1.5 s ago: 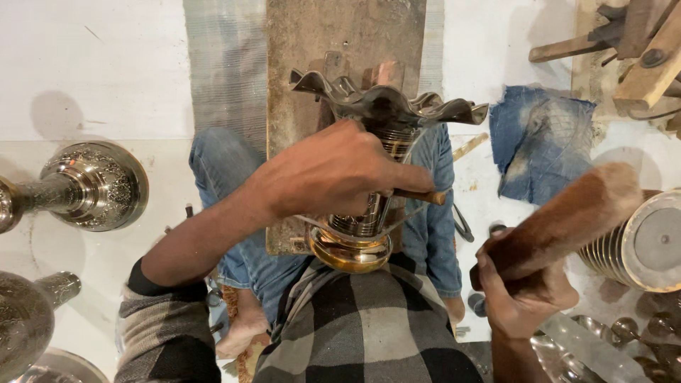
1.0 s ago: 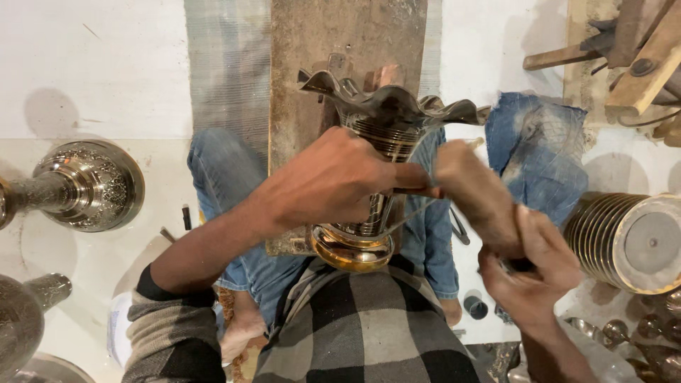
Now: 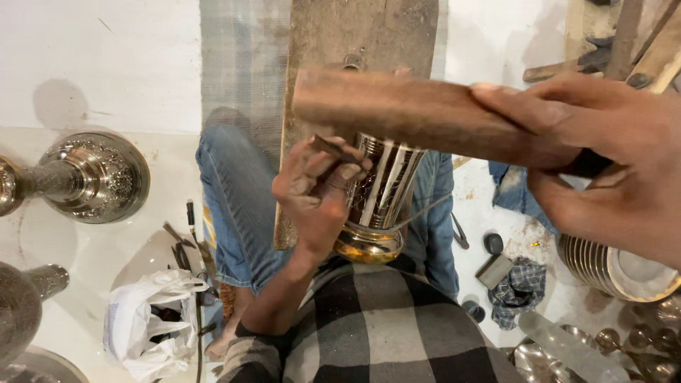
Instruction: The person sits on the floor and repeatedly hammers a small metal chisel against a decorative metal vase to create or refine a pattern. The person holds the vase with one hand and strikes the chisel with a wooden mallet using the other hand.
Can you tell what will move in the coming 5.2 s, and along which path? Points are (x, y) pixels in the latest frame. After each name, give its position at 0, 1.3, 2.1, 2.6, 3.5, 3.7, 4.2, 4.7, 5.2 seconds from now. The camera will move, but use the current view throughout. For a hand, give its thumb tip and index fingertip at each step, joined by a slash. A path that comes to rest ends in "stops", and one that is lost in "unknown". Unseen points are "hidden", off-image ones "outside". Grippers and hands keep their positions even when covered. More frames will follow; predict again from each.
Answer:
wooden mallet stick: (442, 119) (485, 264) (432, 135) (469, 151) (489, 314) (487, 269) (474, 198) (494, 182) (491, 113)
small metal chisel: (340, 152) (439, 183) (364, 177) (400, 173) (409, 231) (409, 179) (414, 172) (402, 173) (374, 160)
left hand: (359, 158)/(359, 143) (421, 179)/(447, 185) (360, 166)/(376, 145) (373, 180)/(404, 166) (395, 208)/(419, 228) (389, 180)/(425, 177) (379, 169)/(422, 159) (372, 168)/(416, 158) (371, 164)/(385, 147)
right hand: (541, 170)/(485, 93) (449, 279)/(477, 265) (519, 167)/(458, 100) (516, 206)/(516, 153) (461, 290)/(489, 289) (450, 276)/(468, 262) (463, 240)/(489, 204) (532, 225)/(551, 189) (555, 196)/(519, 119)

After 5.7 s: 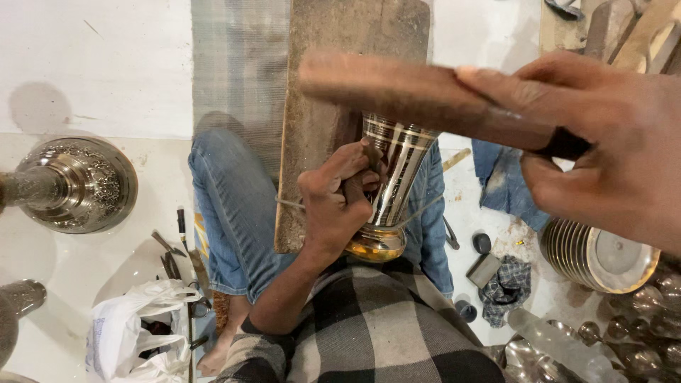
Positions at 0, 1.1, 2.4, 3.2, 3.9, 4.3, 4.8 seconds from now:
wooden mallet stick: (436, 101) (441, 85) (506, 307) (497, 157) (462, 93) (444, 104) (443, 123)
small metal chisel: (372, 162) (375, 171) (413, 230) (384, 162) (380, 160) (372, 164) (345, 164)
left hand: (361, 166)/(377, 147) (367, 170)/(381, 153) (391, 210)/(426, 228) (366, 162)/(395, 148) (370, 181)/(384, 149) (365, 172)/(378, 150) (349, 169)/(359, 159)
right hand: (543, 154)/(475, 91) (525, 159)/(467, 83) (483, 284)/(518, 289) (492, 214)/(520, 171) (535, 165)/(481, 111) (527, 171)/(459, 103) (538, 170)/(487, 95)

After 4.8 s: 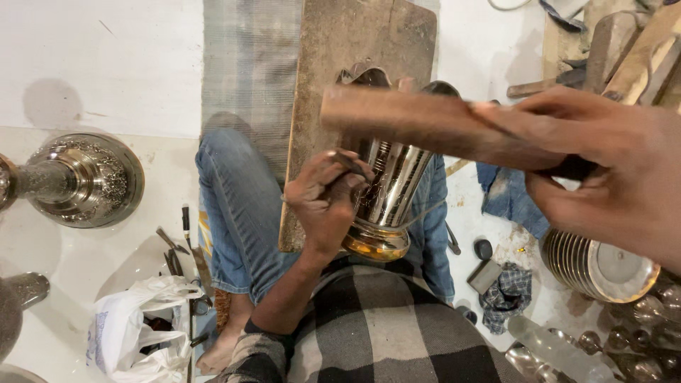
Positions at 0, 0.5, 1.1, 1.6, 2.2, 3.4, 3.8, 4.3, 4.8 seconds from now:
wooden mallet stick: (447, 128) (471, 232) (513, 315) (464, 270) (453, 161) (537, 255) (485, 292) (476, 315) (471, 284)
small metal chisel: (351, 165) (429, 200) (427, 239) (428, 231) (382, 178) (430, 215) (427, 242) (409, 256) (432, 192)
left hand: (355, 170)/(365, 160) (399, 197)/(442, 191) (401, 211)/(425, 234) (402, 204)/(425, 221) (378, 181)/(390, 161) (395, 208)/(440, 213) (400, 217)/(425, 236) (394, 237)/(406, 250) (420, 201)/(455, 208)
right hand: (538, 175)/(490, 102) (433, 252)/(438, 246) (457, 277)/(466, 278) (448, 273)/(461, 268) (464, 199)/(473, 181) (484, 241)/(493, 242) (457, 271)/(464, 274) (465, 276)/(472, 282) (440, 272)/(447, 271)

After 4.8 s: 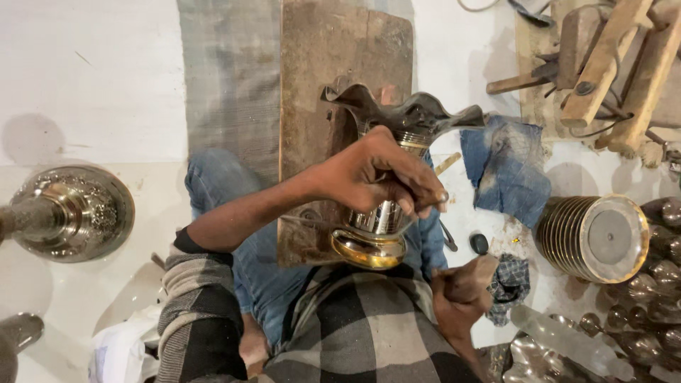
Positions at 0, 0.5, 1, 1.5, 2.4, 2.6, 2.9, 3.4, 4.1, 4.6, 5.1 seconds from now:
wooden mallet stick: (468, 280) (437, 239) (438, 255) (480, 295) (425, 190) (430, 179) (435, 138) (467, 182) (470, 248) (485, 298) (443, 276)
small metal chisel: (420, 196) (422, 223) (420, 239) (418, 241) (360, 197) (367, 204) (372, 201) (392, 200) (410, 222) (416, 239) (415, 249)
left hand: (410, 206)/(443, 210) (393, 210)/(435, 219) (400, 220)/(427, 238) (406, 210)/(431, 237) (364, 196)/(372, 181) (358, 201)/(366, 193) (360, 203)/(377, 191) (374, 228)/(398, 188) (390, 221)/(417, 215) (396, 221)/(434, 237) (394, 229)/(409, 238)
right hand: (437, 271)/(444, 270) (405, 258)/(412, 257) (410, 263)/(419, 261) (436, 257)/(445, 260) (437, 230)/(453, 183) (466, 218)/(471, 163) (496, 187)/(468, 147) (493, 215)/(509, 165) (456, 277)/(486, 249) (442, 285)/(457, 284) (433, 291)/(466, 282)

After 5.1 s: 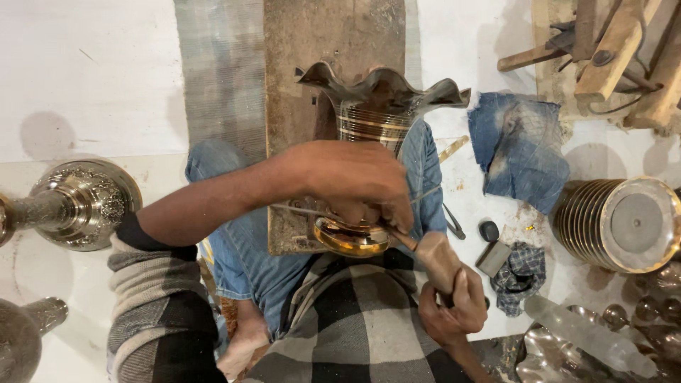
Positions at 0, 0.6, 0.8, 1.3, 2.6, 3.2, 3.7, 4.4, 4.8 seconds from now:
wooden mallet stick: (441, 266) (474, 85) (491, 85) (521, 218) (457, 229) (443, 144) (334, 157) (397, 138) (444, 195)
small metal chisel: (401, 237) (311, 198) (306, 193) (332, 184) (396, 208) (337, 181) (341, 198) (372, 184) (387, 205)
left hand: (380, 218)/(395, 227) (334, 208)/(320, 181) (322, 205)/(309, 178) (344, 190)/(350, 164) (362, 192)/(411, 195) (341, 179)/(349, 163) (340, 185)/(345, 181) (352, 213)/(369, 174) (355, 200)/(385, 191)
right hand: (432, 282)/(463, 272) (444, 107)/(441, 90) (440, 106)/(444, 104) (438, 193)/(452, 174) (459, 255)/(479, 232) (483, 204)/(486, 138) (457, 177)/(394, 140) (451, 184)/(437, 121) (465, 231)/(475, 197)

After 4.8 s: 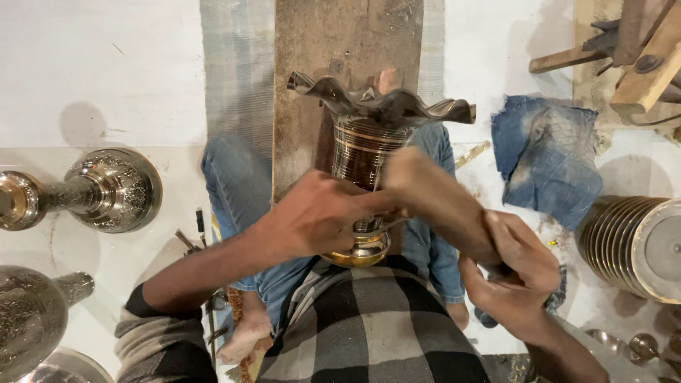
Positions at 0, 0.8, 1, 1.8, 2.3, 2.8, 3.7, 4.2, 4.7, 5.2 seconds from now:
wooden mallet stick: (449, 211) (443, 263) (454, 239) (490, 245) (463, 181) (381, 161) (391, 168) (485, 175) (451, 221) (446, 213)
small metal chisel: (389, 216) (376, 211) (398, 196) (402, 218) (382, 198) (350, 191) (360, 205) (391, 208) (395, 218) (395, 199)
left hand: (357, 208)/(388, 201) (360, 199)/(400, 211) (364, 205)/(409, 194) (363, 197)/(417, 202) (349, 205)/(388, 183) (337, 196)/(350, 174) (349, 219)/(370, 181) (349, 220)/(388, 195) (358, 212)/(400, 207) (350, 198)/(405, 186)
right hand: (469, 251)/(481, 217) (442, 282)/(469, 263) (428, 278)/(458, 244) (453, 271)/(475, 251) (482, 235)/(488, 183) (468, 202)/(430, 151) (469, 196)/(438, 153) (472, 231)/(488, 187) (461, 266)/(477, 235) (430, 259)/(460, 219)

